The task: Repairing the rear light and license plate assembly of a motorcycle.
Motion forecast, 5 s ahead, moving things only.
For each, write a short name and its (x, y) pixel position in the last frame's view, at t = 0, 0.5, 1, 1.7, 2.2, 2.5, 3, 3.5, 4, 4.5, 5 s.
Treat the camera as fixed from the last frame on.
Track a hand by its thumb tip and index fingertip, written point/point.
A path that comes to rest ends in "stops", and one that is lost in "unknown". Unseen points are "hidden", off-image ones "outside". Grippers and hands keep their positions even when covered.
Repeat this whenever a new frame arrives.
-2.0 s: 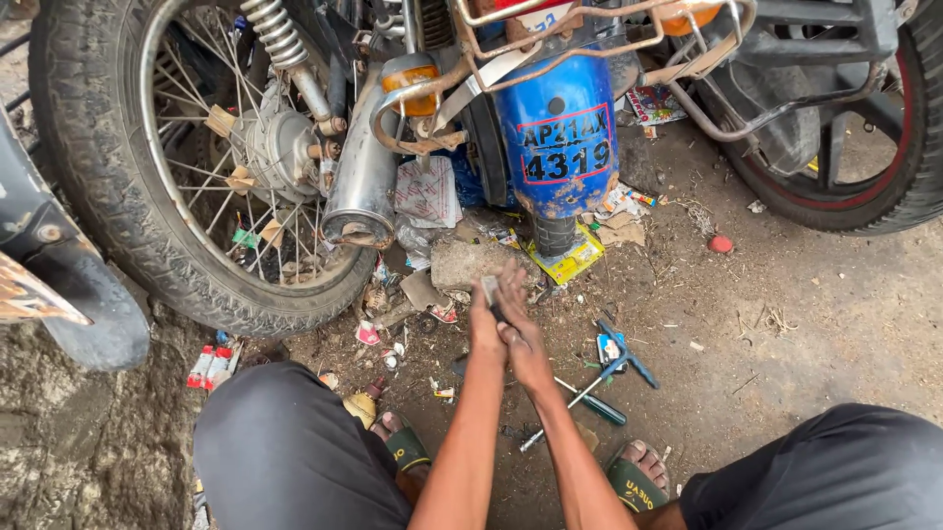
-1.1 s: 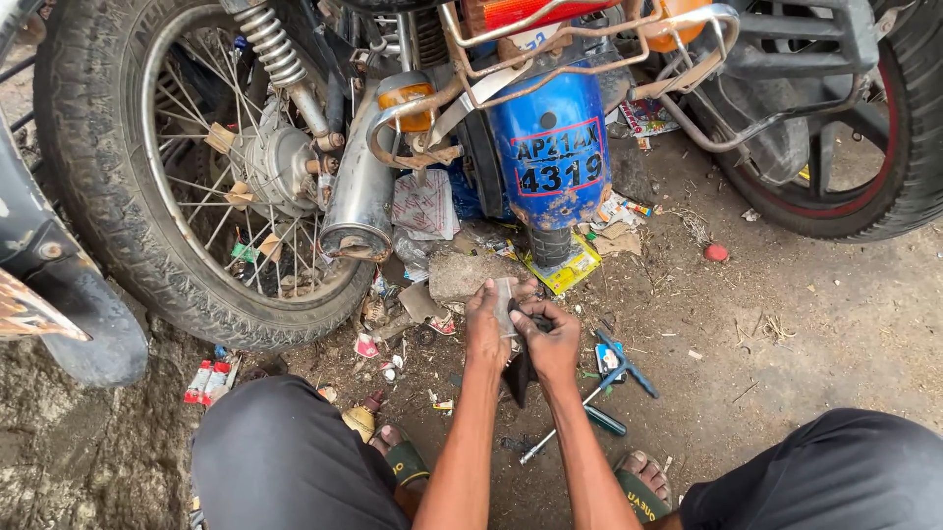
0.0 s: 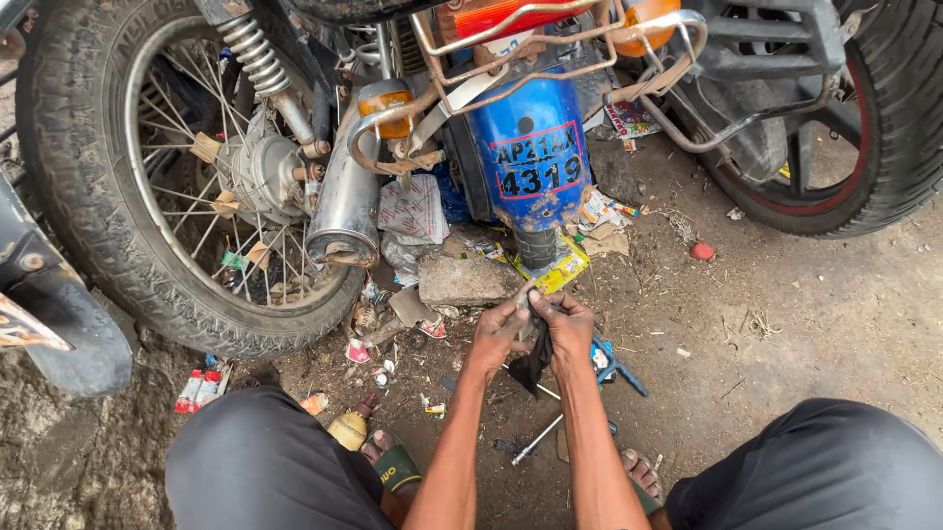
small translucent white plastic lens: (525, 305) (527, 303) (520, 309) (511, 317) (508, 323) (498, 320) (503, 322) (505, 322) (506, 322) (509, 324) (514, 324)
black cloth rag: (533, 358) (544, 345) (548, 315) (529, 334) (536, 326) (525, 327) (533, 323) (533, 342) (519, 365) (514, 368) (520, 362)
left hand: (527, 311)/(528, 283) (540, 317)/(536, 281) (531, 312)/(538, 294) (512, 299)/(511, 287) (514, 297)/(504, 290) (499, 292)/(490, 286) (506, 297)/(495, 290) (508, 297)/(498, 287) (509, 298)/(500, 290) (511, 302)/(504, 290) (517, 303)/(510, 290)
right hand: (535, 297)/(541, 295) (536, 303)/(539, 295) (530, 309)/(531, 299) (527, 304)/(532, 299) (523, 307)/(527, 298) (513, 317)/(514, 311) (519, 319)/(521, 319) (516, 315)/(531, 314) (517, 313)/(530, 306) (522, 308)/(538, 305) (529, 305)/(547, 306)

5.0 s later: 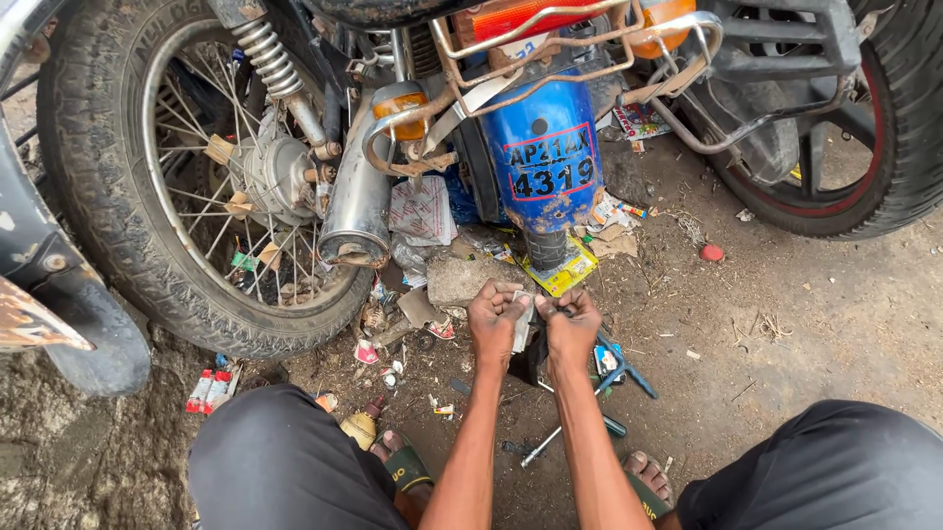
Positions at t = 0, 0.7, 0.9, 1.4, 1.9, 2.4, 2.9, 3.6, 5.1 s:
small translucent white plastic lens: (523, 321) (522, 318) (518, 317) (527, 323) (521, 320) (509, 309) (509, 312) (523, 319) (509, 308)
left hand: (527, 301)/(520, 287) (525, 301)/(502, 262) (520, 298)/(497, 261) (526, 308)/(501, 261) (522, 305)/(497, 260) (509, 291)/(478, 262) (486, 281)/(515, 284) (505, 285)/(530, 288) (499, 278)/(520, 273)
right hand: (539, 302)/(556, 303) (531, 300)/(543, 305) (525, 311)/(535, 303) (542, 297)/(558, 305) (530, 308)/(534, 300) (539, 303)/(536, 300) (519, 312)/(524, 308) (526, 312)/(532, 310) (519, 318)/(535, 316)

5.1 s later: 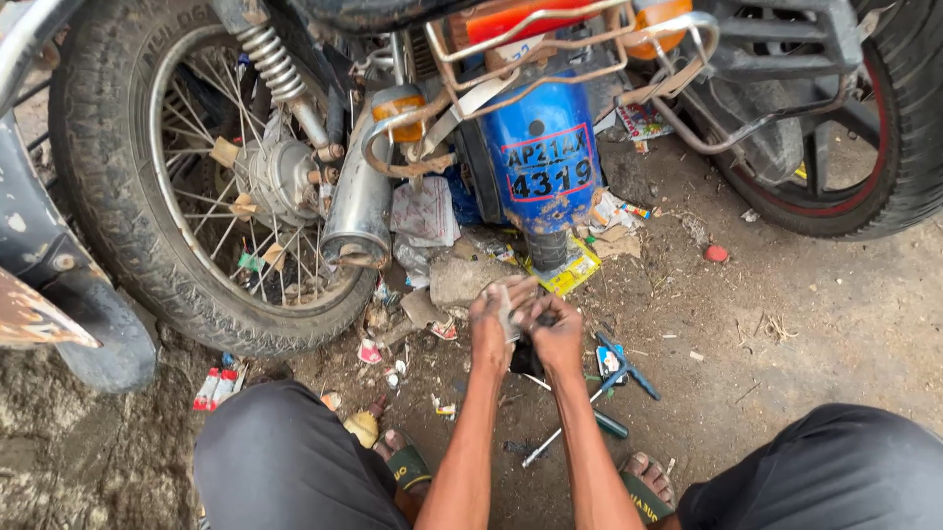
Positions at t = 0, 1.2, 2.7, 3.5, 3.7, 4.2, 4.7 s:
small translucent white plastic lens: (507, 312) (500, 318) (493, 302) (496, 289) (532, 302) hidden hidden
black cloth rag: (528, 353) (539, 359) (558, 369) (525, 377) (539, 335) (535, 412) (528, 385)
left hand: (497, 283)/(518, 278) (484, 286)/(509, 283) (449, 277)/(510, 262) (461, 272)/(508, 271) (520, 287)/(552, 301) (526, 310)/(549, 317) (553, 314)/(550, 304)
right hand: (517, 322)/(532, 320) (525, 330)/(535, 327) (539, 317)/(541, 310) (539, 298)/(539, 312) (558, 300)/(555, 295) (524, 327)/(524, 296) (556, 319)/(543, 319)

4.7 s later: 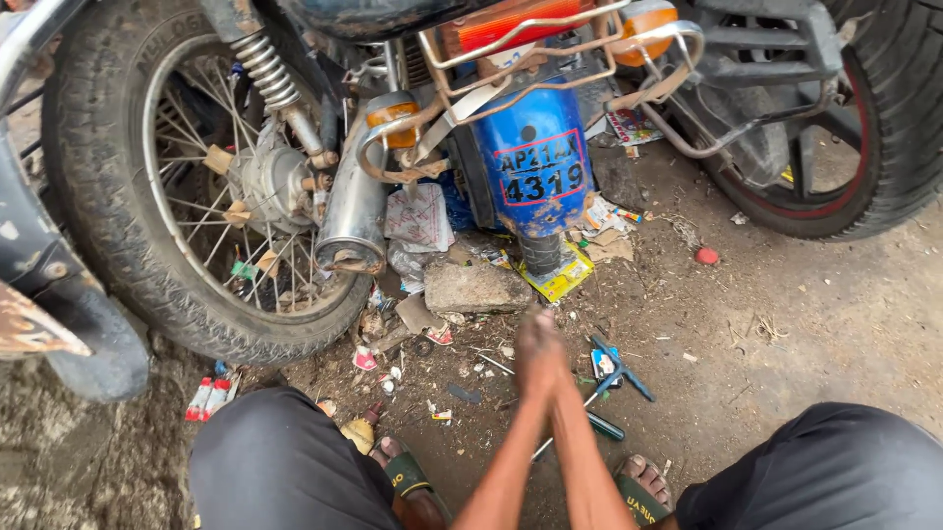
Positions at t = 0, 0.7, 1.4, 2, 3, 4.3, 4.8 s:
black cloth rag: (520, 386) (510, 350) (510, 407) (479, 389) hidden (518, 368) (535, 348)
left hand: (544, 314)/(541, 305) (469, 314)/(496, 311) (460, 323)/(490, 318) (512, 314)/(528, 320) (565, 339)/(567, 344) (476, 301)/(490, 292) (455, 299)/(491, 293)
right hand: (548, 319)/(535, 320) (495, 345)/(490, 335) (497, 350)/(494, 357) (526, 314)/(521, 301) (561, 329)/(551, 321) (507, 332)/(509, 334) (486, 329)/(481, 315)

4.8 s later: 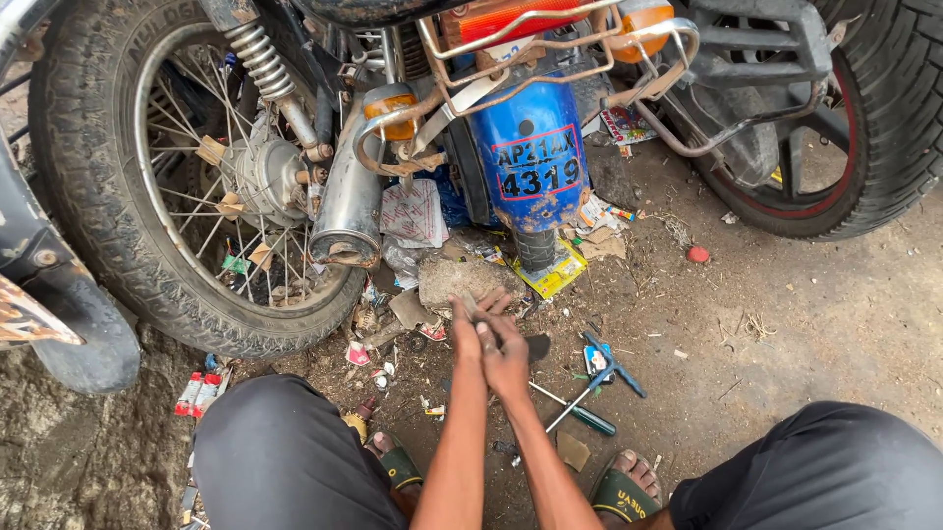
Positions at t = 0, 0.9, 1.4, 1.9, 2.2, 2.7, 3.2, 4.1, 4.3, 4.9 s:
small translucent white plastic lens: hidden (517, 334) (511, 339) hidden hidden hidden hidden hidden hidden (516, 315)
black cloth rag: (530, 347) (533, 327) (523, 339) (523, 334) (527, 332) (528, 348) (524, 359) (523, 351) (522, 350) (527, 358)
left hand: (450, 297)/(487, 291) (499, 306)/(527, 299) (495, 300)/(519, 291) (505, 301)/(527, 293) (511, 301)/(531, 294) (512, 305)/(529, 300) (507, 299)/(532, 294) (491, 297)/(518, 313) (491, 300)/(519, 308) (493, 299)/(512, 314)
right hand: (481, 328)/(476, 313) (536, 312)/(540, 308) (515, 326)/(519, 312) (518, 327)/(522, 311) (523, 323)/(525, 309) (533, 316)/(536, 305) (526, 318)/(530, 306) (518, 312)/(516, 299) (522, 312)/(521, 298) (532, 312)/(535, 297)

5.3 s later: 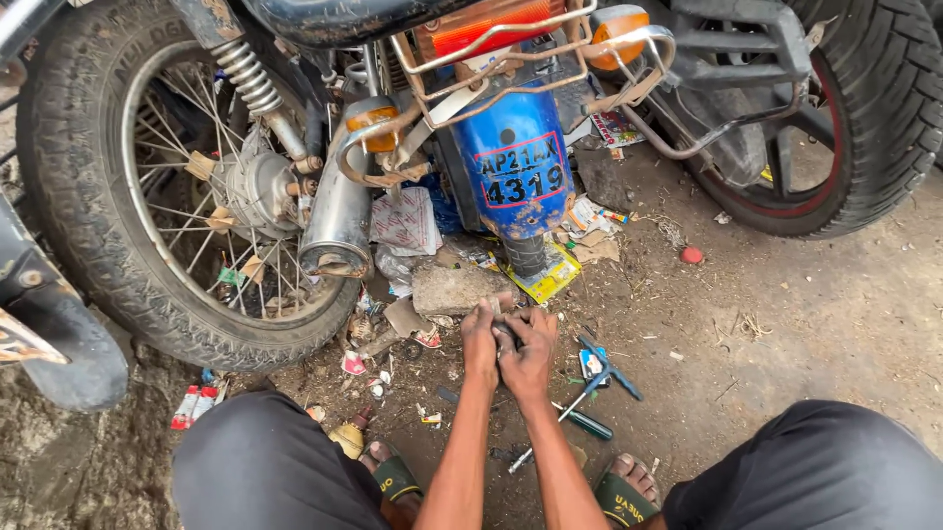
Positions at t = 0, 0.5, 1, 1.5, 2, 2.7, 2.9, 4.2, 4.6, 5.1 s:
small translucent white plastic lens: (494, 315) (492, 326) (500, 332) (478, 370) (485, 363) (484, 355) (475, 358) (500, 419) (497, 433) hidden
black cloth rag: (505, 340) (509, 348) (519, 367) (493, 390) (510, 404) (510, 395) (503, 399) (523, 382) stops
left hand: (485, 298)/(507, 299) (476, 292)/(507, 292) (488, 307)/(515, 307) (464, 349)/(486, 349) (464, 344)/(486, 338) (452, 343)/(473, 328) (450, 339)/(466, 335) (481, 382)/(499, 389) (492, 401)/(490, 408) (480, 412)/(484, 416)
right hand: (498, 332)/(499, 315) (503, 331)/(506, 318) (512, 337)/(515, 328) (484, 381)/(480, 371) (504, 368)/(510, 356) (506, 358)/(512, 354) (516, 366)/(516, 369) (529, 368)/(532, 362) (506, 373)/(506, 369) (475, 390)/(467, 382)

